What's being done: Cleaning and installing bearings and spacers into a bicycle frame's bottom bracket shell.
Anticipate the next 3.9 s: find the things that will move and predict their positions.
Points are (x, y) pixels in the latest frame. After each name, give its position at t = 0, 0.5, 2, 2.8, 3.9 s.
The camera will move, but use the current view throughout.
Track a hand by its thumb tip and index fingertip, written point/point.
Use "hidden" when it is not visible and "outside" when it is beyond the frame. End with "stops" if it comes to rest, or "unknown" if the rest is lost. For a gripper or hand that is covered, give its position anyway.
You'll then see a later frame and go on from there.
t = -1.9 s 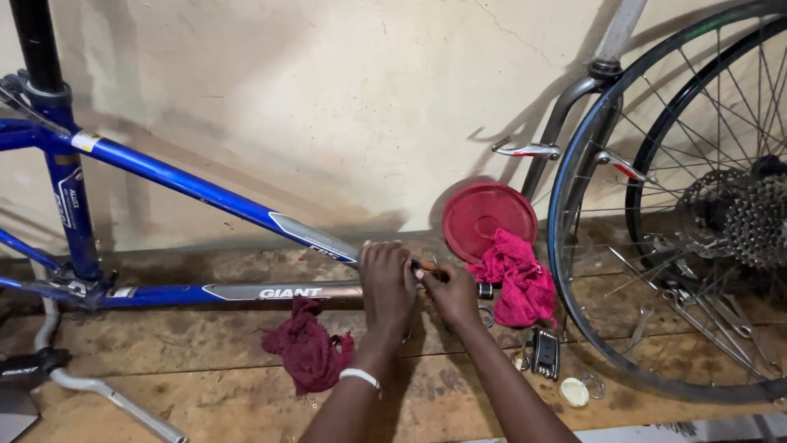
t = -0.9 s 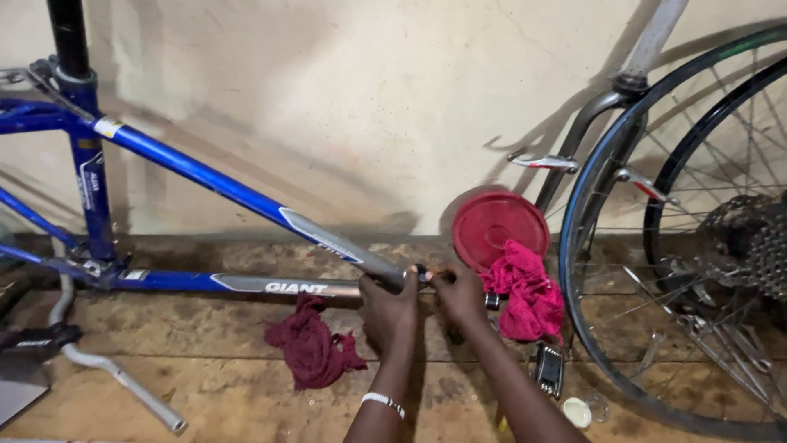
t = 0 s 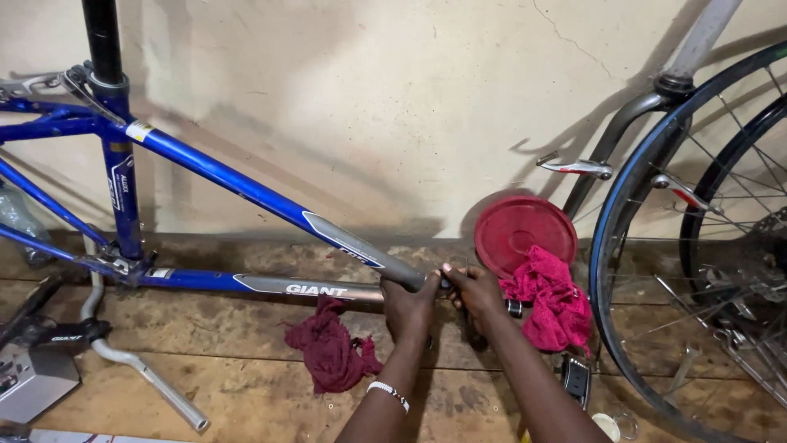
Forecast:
right hand: (446, 270)/(450, 277) (450, 267)/(453, 276) (449, 278)/(450, 277) (460, 284)/(455, 277) (457, 279)/(451, 271)

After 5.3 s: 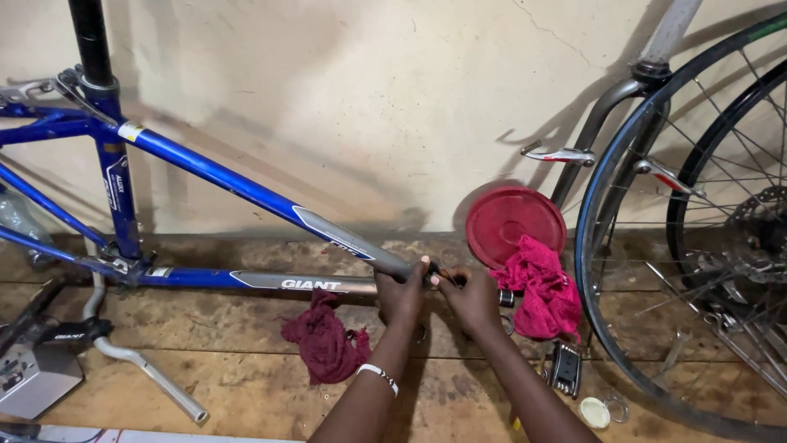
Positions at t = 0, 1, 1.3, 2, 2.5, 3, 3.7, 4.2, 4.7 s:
right hand: (436, 277)/(440, 271) (442, 268)/(444, 270) (444, 268)/(444, 269) (448, 266)/(448, 275) (445, 262)/(444, 275) (447, 263)/(444, 274) (446, 261)/(445, 274) (443, 266)/(447, 271) (439, 262)/(440, 269)

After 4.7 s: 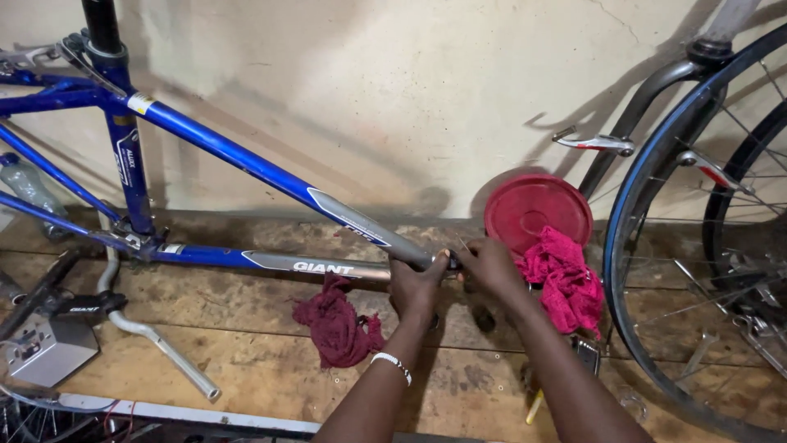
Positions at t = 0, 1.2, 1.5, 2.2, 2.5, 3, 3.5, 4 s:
small dark-handled screwdriver: hidden (476, 250) (479, 258) (478, 282) (467, 292) (468, 296) (474, 257) (458, 251)
right hand: (457, 253)/(456, 260) (459, 258)/(461, 260) (463, 255)/(465, 256) (458, 268)/(462, 262) (456, 274)/(456, 269) (454, 271)/(458, 270) (460, 260)/(456, 267) (460, 259)/(462, 265)

